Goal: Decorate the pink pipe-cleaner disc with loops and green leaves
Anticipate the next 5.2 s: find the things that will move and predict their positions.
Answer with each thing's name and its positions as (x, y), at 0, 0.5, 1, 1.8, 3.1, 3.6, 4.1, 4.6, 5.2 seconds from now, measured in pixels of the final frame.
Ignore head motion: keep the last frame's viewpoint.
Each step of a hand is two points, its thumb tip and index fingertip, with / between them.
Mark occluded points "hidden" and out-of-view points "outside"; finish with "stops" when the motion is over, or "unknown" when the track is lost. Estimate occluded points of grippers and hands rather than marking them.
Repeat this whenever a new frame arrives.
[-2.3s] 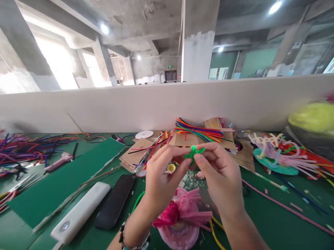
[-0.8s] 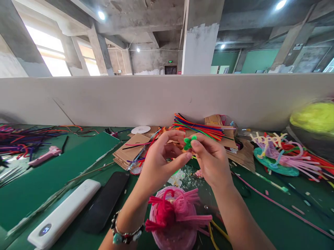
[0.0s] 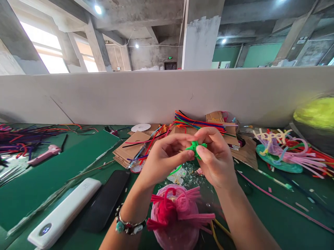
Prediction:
small green pipe-cleaner leaves: (195, 148) (185, 139) (186, 140) (188, 142) (186, 143) (187, 139) (186, 137) (186, 138) (186, 142)
left hand: (195, 153)/(196, 142) (182, 144)/(186, 134) (184, 144)/(186, 136) (191, 146)/(192, 156) (186, 138)/(184, 140) (183, 136)/(182, 141) (185, 136)/(181, 140) (185, 143)/(181, 157) (182, 147)/(177, 160)
right hand: (193, 147)/(195, 139) (186, 143)/(185, 142) (186, 144)/(186, 141) (190, 149)/(186, 147) (185, 143)/(186, 140) (182, 143)/(183, 143) (187, 140)/(188, 134) (188, 144)/(185, 134) (185, 144)/(182, 142)

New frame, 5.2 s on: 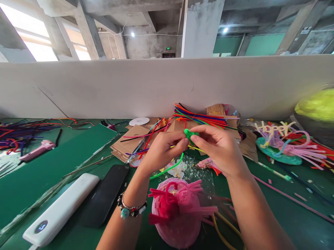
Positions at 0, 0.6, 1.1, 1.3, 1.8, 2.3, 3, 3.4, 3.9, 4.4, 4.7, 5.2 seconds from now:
small green pipe-cleaner leaves: (190, 135) (188, 135) (184, 136) (183, 134) (180, 132) (181, 136) (190, 150) stops
pink hot glue gun: (208, 164) (208, 164) (208, 164) (208, 164) (214, 163) (215, 161) (225, 145) stops
left hand: (186, 140)/(181, 154) (185, 141)/(179, 155) (180, 140)/(176, 153) (178, 138)/(175, 150) (176, 135)/(176, 145) (178, 139)/(178, 148) (187, 152)/(187, 162) stops
right hand: (189, 137)/(185, 135) (188, 138)/(186, 138) (183, 140)/(183, 140) (193, 140)/(188, 128) (218, 173)/(223, 175) (217, 168)/(221, 171) (223, 158)/(228, 147) (225, 157)/(229, 146) (228, 157)/(229, 146) (231, 156)/(232, 146) (225, 158)/(231, 146) (226, 158)/(230, 147)

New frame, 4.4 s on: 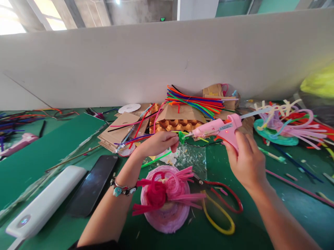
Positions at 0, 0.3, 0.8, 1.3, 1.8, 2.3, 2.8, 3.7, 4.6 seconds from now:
small green pipe-cleaner leaves: (182, 138) (182, 138) (182, 138) (182, 138) (180, 137) (173, 179) (168, 217) stops
pink hot glue gun: (222, 128) (221, 129) (219, 129) (220, 129) (228, 127) (234, 126) (230, 125) (230, 125) (227, 127)
left hand: (179, 138)/(175, 151) (179, 139)/(175, 151) (178, 139)/(175, 151) (179, 139)/(175, 151) (176, 137)/(171, 149) (165, 182)/(166, 185) (160, 226)/(163, 226) (168, 246)/(169, 219) outside/(166, 219)
right hand: (225, 141)/(227, 130) (217, 143)/(226, 130) (219, 144)/(225, 131) (221, 143)/(225, 131) (221, 141)/(233, 127) (223, 138)/(236, 128) (219, 140)/(234, 128) stops

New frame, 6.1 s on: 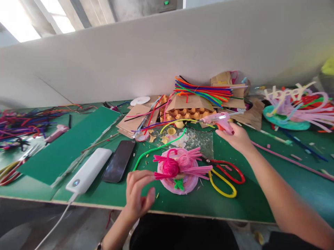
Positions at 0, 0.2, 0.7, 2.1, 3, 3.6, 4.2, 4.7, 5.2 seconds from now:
pink hot glue gun: (220, 119) (213, 124) (207, 131) (210, 113) (212, 124) (211, 125) (213, 126) (213, 127) (216, 125)
left hand: (149, 182)/(156, 179) (128, 165)/(134, 164) (145, 153)/(148, 149) (149, 132)/(151, 136) (154, 146)/(156, 148) (153, 146)/(155, 150) stops
right hand: (217, 130)/(220, 131) (210, 135)/(214, 134) (205, 139)/(207, 135) (202, 125)/(210, 117) (205, 135)/(210, 131) (204, 135)/(210, 133) (205, 136)/(214, 136) (205, 136)/(212, 136) (208, 135)/(215, 135)

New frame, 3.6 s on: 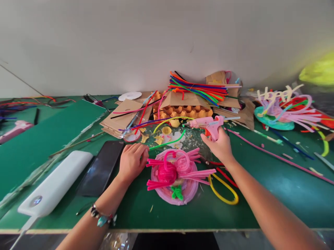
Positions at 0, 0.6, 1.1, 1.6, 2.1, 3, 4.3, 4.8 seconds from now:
pink hot glue gun: (210, 124) (212, 125) (212, 126) (215, 124) (219, 122) (214, 122) (221, 117) (222, 117)
left hand: (146, 148)/(148, 153) (147, 150)/(147, 157) (146, 150)/(147, 157) (146, 149)/(147, 155) (180, 139)/(188, 128) (212, 141)/(208, 129) (191, 121)/(184, 121) (189, 117)/(185, 115)
right hand: (202, 135)/(208, 133) (204, 136)/(212, 136) (203, 136)/(211, 136) (206, 134)/(214, 135) (215, 133)/(218, 130) (213, 134)/(216, 129) (210, 132)/(222, 128) (209, 132)/(223, 130)

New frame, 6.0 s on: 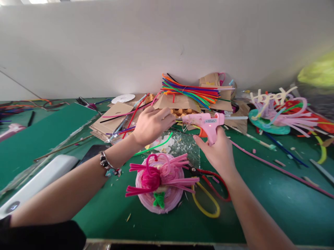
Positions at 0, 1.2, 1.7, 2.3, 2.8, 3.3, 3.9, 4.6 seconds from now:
pink hot glue gun: (207, 122) (208, 122) (205, 128) (198, 133) (198, 139) stops
left hand: (174, 119)/(171, 121) (170, 133)/(171, 134) (172, 127)/(166, 130) (158, 130)/(158, 124) (149, 132)/(139, 143) (131, 138)/(123, 149) (133, 143)/(134, 146) (135, 147)/(140, 147)
right hand: (194, 137)/(207, 135) (198, 136)/(209, 133) (203, 139)/(209, 136) (199, 142)/(203, 141) (198, 149)/(198, 146) (203, 153)/(202, 140) (220, 158)/(215, 156) (164, 212)/(160, 200)

